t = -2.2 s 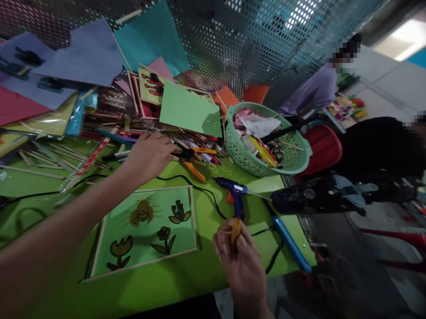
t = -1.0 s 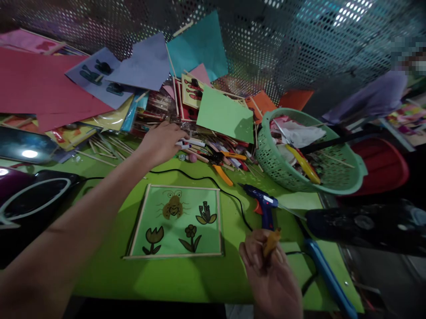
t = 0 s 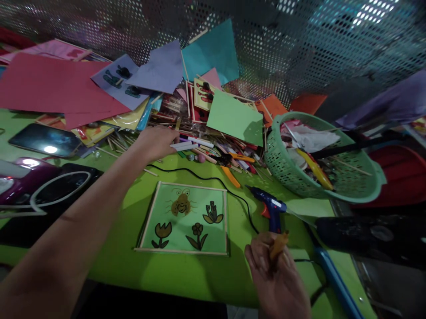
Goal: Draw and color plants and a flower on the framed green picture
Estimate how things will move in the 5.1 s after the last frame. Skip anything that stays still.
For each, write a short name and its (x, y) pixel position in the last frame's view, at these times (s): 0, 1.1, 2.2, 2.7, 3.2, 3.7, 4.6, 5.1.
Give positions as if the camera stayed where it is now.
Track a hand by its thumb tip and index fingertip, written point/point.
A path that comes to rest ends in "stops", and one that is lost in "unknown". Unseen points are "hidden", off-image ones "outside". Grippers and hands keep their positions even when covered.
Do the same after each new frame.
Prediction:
yellow marker: (278, 246) (279, 247) (280, 248) (280, 247) (279, 245) (278, 249) (261, 238) (203, 216)
clear marker cap: hidden (130, 182) (130, 182) (130, 182) (130, 182) hidden hidden (152, 198)
purple and white marker: (196, 141) (187, 141) stops
teal marker: hidden (180, 143) (170, 138) stops
left hand: (173, 149)/(175, 143) (166, 147)/(171, 145) (153, 138)/(156, 131) (150, 136)/(154, 129) (148, 145)/(151, 144) (138, 181)/(141, 177) (128, 186)/(136, 181) (152, 202)/(152, 195)

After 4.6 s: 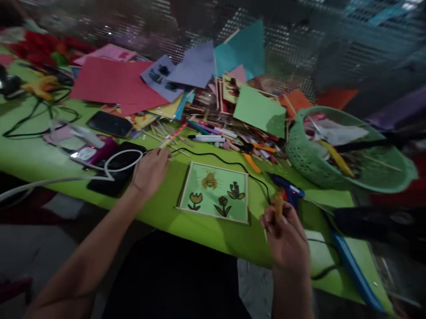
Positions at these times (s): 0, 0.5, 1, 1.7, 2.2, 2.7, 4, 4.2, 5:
yellow marker: (278, 211) (229, 187) (221, 184) (215, 186) (210, 178) hidden (197, 131) stops
clear marker cap: hidden (189, 169) (193, 173) (191, 178) (180, 170) hidden hidden hidden hidden
left hand: (165, 162)/(170, 160) (191, 171)/(188, 168) (191, 174)/(191, 170) (192, 178)/(189, 175) (178, 170)/(179, 164) (180, 184)/(184, 177) (196, 161)/(195, 165) (196, 160)/(195, 162) (199, 163)/(200, 167)
right hand: (277, 212)/(276, 205) (233, 193)/(232, 187) (217, 186)/(215, 181) (208, 187)/(207, 183) (203, 174)/(202, 171) (207, 132)/(203, 127) (256, 175)/(250, 173) (256, 175)/(251, 172) (272, 170)/(265, 168)

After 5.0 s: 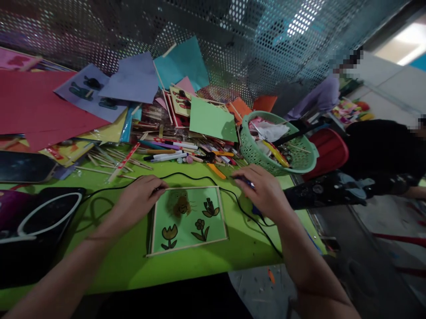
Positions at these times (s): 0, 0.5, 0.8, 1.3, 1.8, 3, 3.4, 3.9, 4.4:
yellow marker: (156, 151) (156, 151) (156, 151) (156, 151) (156, 151) hidden hidden (148, 137) hidden
white marker with black cap: (165, 158) (165, 158) (165, 158) (165, 158) (165, 158) (172, 157) (160, 148) (151, 144) (157, 147)
left hand: (165, 188)/(167, 191) (157, 188)/(164, 185) (154, 188)/(161, 180) (152, 190)/(161, 181) (152, 187)/(160, 179) (162, 162)/(168, 152) (150, 155)/(153, 151) (143, 152)/(145, 148) (150, 155)/(153, 143)
right hand: (236, 179)/(229, 179) (190, 161)/(185, 161) (201, 150)/(193, 145) (265, 133)/(258, 132) (192, 161)/(191, 157) (195, 163)/(190, 163) (192, 162)/(186, 160) (189, 161)/(183, 160) (193, 160)/(186, 155)

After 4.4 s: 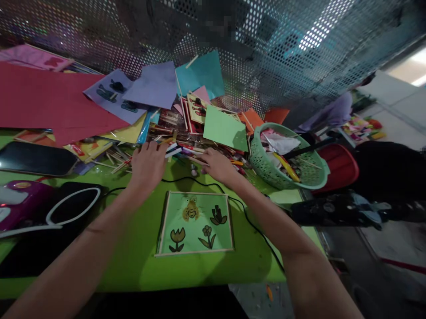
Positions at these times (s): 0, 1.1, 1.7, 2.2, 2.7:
white marker with black cap: (172, 151) (163, 161) stops
left hand: (164, 157)/(167, 146) (201, 161)/(206, 157) (193, 151)/(193, 151) (196, 150)/(192, 148) (200, 150)/(193, 148)
right hand: (203, 166)/(196, 159) (243, 162)/(236, 161) (237, 150)/(232, 146) (244, 150)/(236, 151) (253, 153)/(245, 148)

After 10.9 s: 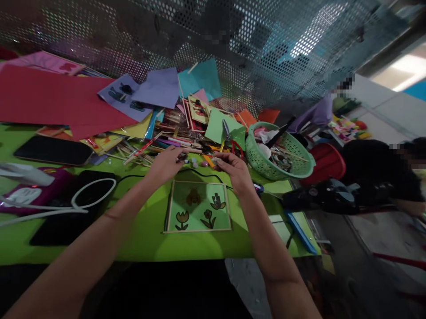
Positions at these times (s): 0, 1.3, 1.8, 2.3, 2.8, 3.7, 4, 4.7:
small whitish eraser: (216, 160) (211, 169) (208, 172) stops
left hand: (182, 162)/(189, 155) (216, 171)/(211, 171) (214, 174)/(208, 174) (211, 174)/(208, 175) (210, 174)/(207, 175) stops
right hand: (216, 160)/(216, 157) (209, 174)/(211, 167) (208, 175)/(207, 171) stops

